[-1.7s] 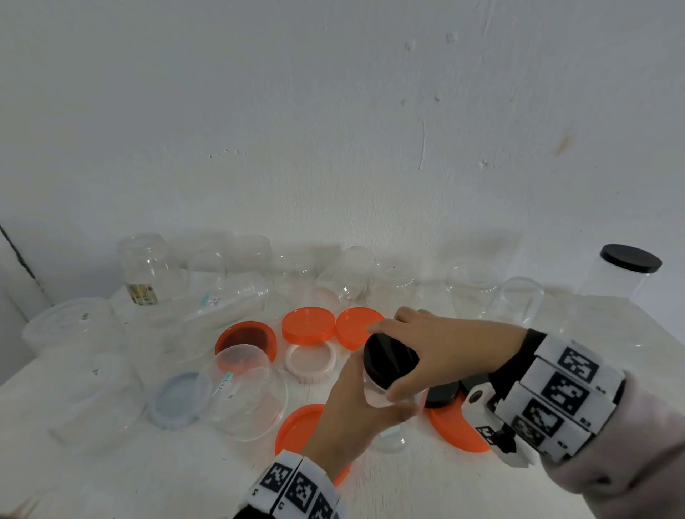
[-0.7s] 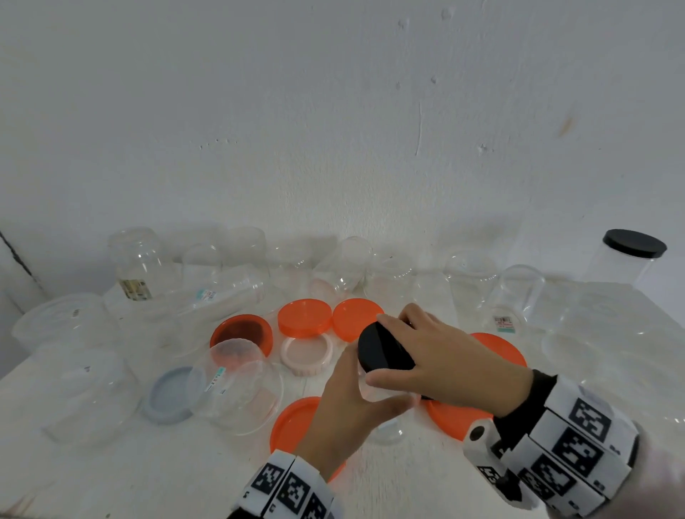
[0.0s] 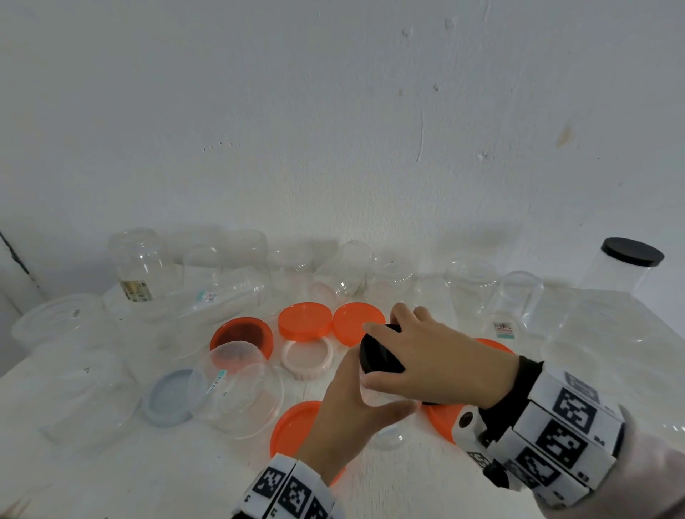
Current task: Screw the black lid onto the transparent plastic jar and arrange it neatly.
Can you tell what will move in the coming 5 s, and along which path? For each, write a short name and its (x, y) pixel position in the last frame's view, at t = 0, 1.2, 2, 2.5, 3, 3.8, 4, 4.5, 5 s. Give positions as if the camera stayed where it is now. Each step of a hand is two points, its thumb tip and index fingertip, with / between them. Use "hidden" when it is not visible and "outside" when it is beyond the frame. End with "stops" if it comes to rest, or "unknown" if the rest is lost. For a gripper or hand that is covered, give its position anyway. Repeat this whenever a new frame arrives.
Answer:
black screw lid: (386, 351) (396, 356) outside (679, 275) (661, 280) (681, 283) outside stops
tall clear plastic jar: (386, 405) (391, 408) outside (645, 308) (639, 321) (657, 324) stops
left hand: (417, 403)/(389, 342) (309, 366)/(300, 330) (275, 365)/(270, 343) (286, 384)/(269, 366) (279, 382)/(263, 366) (290, 383)/(271, 366) (282, 394)/(264, 389) (292, 426)/(300, 382) (488, 424)/(484, 390)
right hand: (360, 375)/(357, 329) (369, 378)/(374, 321) outside (651, 295)/outside (647, 297)/(673, 278) (653, 313)/(682, 291) (632, 334)/(672, 326) (596, 399)/(636, 362) (590, 405)/(632, 360)

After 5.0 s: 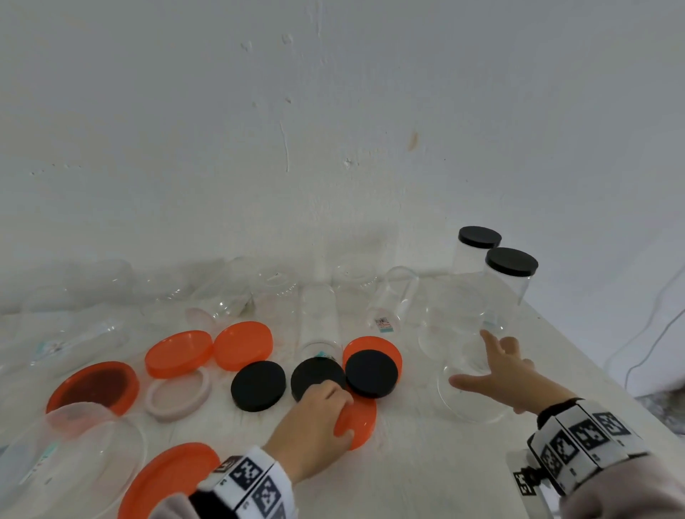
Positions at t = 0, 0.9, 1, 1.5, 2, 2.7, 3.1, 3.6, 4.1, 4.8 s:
orange screw lid: (353, 421) (342, 412) (345, 413) (347, 396) (259, 346) (223, 381) (259, 377) (305, 390) (297, 399) (292, 404)
wide clear plastic jar: (475, 383) (475, 383) (475, 383) (461, 394) (352, 394) (312, 395) (306, 398) (303, 432) (297, 441) (296, 442)
black screw lid: (318, 379) (297, 383) (294, 383) (286, 387) (239, 391) stops
left hand: (358, 422)/(358, 388) (363, 430)/(327, 361) (367, 440)/(339, 366) (375, 414)/(348, 354) (261, 312)/(270, 318) (233, 350)/(232, 327) (276, 363)/(270, 329) (336, 427)/(310, 347) (300, 453)/(267, 350) (297, 458)/(283, 374)
right hand: (447, 381)/(481, 332) (447, 378)/(482, 332) (447, 379)/(481, 331) (435, 394)/(462, 335) (360, 405)/(368, 354) (307, 433)/(339, 375) (312, 455)/(330, 375) (305, 458)/(315, 372) (300, 447)/(301, 347) (260, 448)/(285, 368)

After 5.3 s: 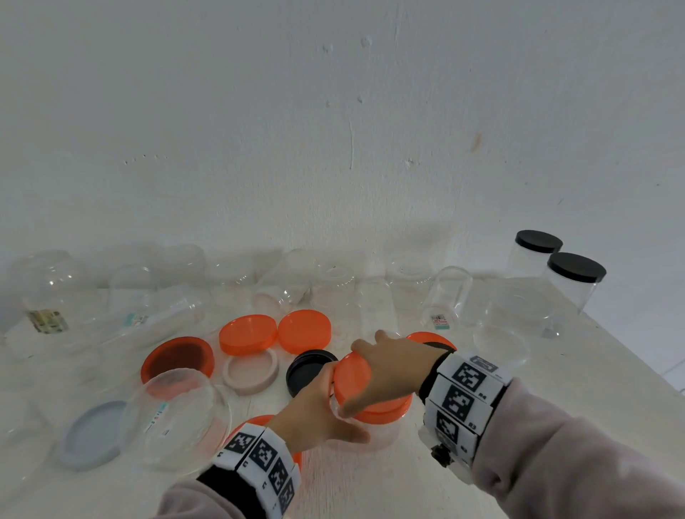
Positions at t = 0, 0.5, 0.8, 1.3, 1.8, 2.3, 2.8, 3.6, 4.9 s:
orange screw lid: (371, 388) (372, 392) (369, 394) (372, 394) (371, 395) (369, 395) (368, 395) (366, 401) (376, 301)
wide clear plastic jar: (368, 424) (369, 427) (368, 429) (369, 429) (369, 430) (368, 431) (368, 435) (363, 441) (375, 327)
tall clear jar with label: (378, 312) (378, 312) (378, 312) (378, 312) (378, 312) (378, 312) (378, 312) (378, 312) (446, 330)
left hand: (372, 438)/(352, 359) (372, 441)/(351, 366) (377, 441)/(352, 362) (380, 442)/(352, 359) (381, 444)/(354, 363) (378, 445)/(346, 360) (376, 449)/(355, 371) (372, 461)/(354, 371) (385, 333)/(342, 302)
right hand: (339, 419)/(346, 355) (361, 432)/(337, 358) (354, 430)/(336, 356) (368, 434)/(332, 356) (360, 431)/(339, 356) (352, 429)/(329, 360) (338, 418)/(341, 352) (363, 322)/(380, 300) (464, 321)/(447, 321)

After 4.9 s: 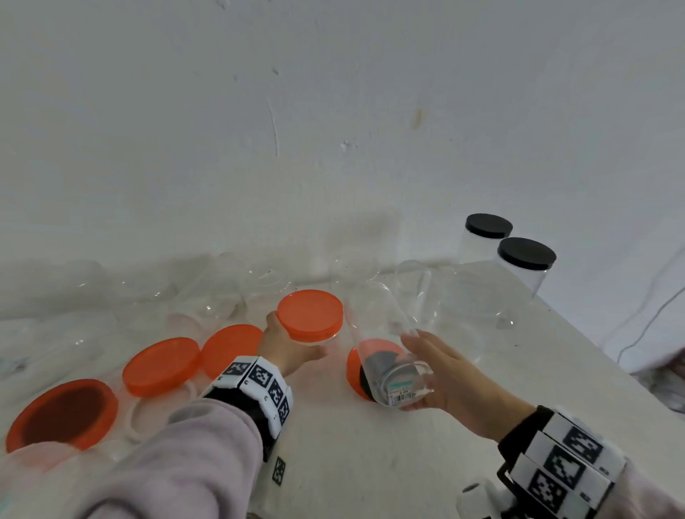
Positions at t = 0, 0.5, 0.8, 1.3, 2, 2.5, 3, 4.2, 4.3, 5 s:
tall clear jar with label: (387, 345) (369, 372) (334, 389) (283, 412) (268, 449) (264, 468) (245, 501) (241, 486) stops
black screw lid: hidden (256, 409) (257, 400) (224, 364) (232, 319) (287, 356) (284, 374) (291, 375) stops
left hand: (326, 347)/(277, 314) (288, 396)/(266, 355) (263, 439)/(252, 370) (247, 382)/(215, 336) (256, 320)/(210, 297) (305, 385)/(263, 335) (301, 419)/(266, 337) (316, 431)/(281, 350) (316, 432)/(283, 351) (317, 431)/(282, 358)
right hand: (404, 337)/(389, 332) (385, 399)/(370, 386) (339, 383)/(336, 378) (290, 466)/(307, 367) (276, 444)/(299, 353) (268, 445)/(296, 348) (271, 453)/(299, 350) (242, 422)/(272, 358) (243, 421)/(270, 353) (279, 432)/(241, 354)

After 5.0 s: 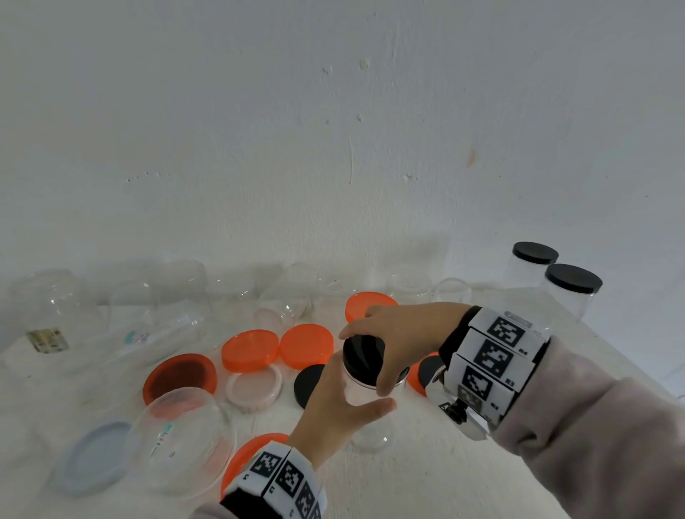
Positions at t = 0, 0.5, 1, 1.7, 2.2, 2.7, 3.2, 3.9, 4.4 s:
right hand: (373, 394)/(336, 336) (377, 394)/(338, 333) (371, 391)/(342, 335) (364, 388)/(340, 340) (357, 387)/(344, 342) (340, 370)/(374, 341) (343, 380)/(352, 344) (336, 370)/(361, 340) (355, 387)/(361, 342)

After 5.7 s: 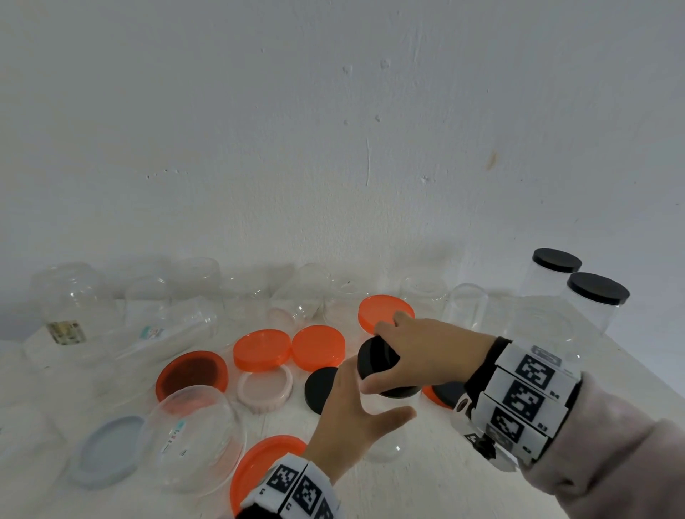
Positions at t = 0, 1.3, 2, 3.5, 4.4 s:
right hand: (356, 386)/(376, 342) (359, 386)/(371, 344) (358, 386)/(375, 342) (374, 393)/(361, 337) (359, 384)/(373, 330)

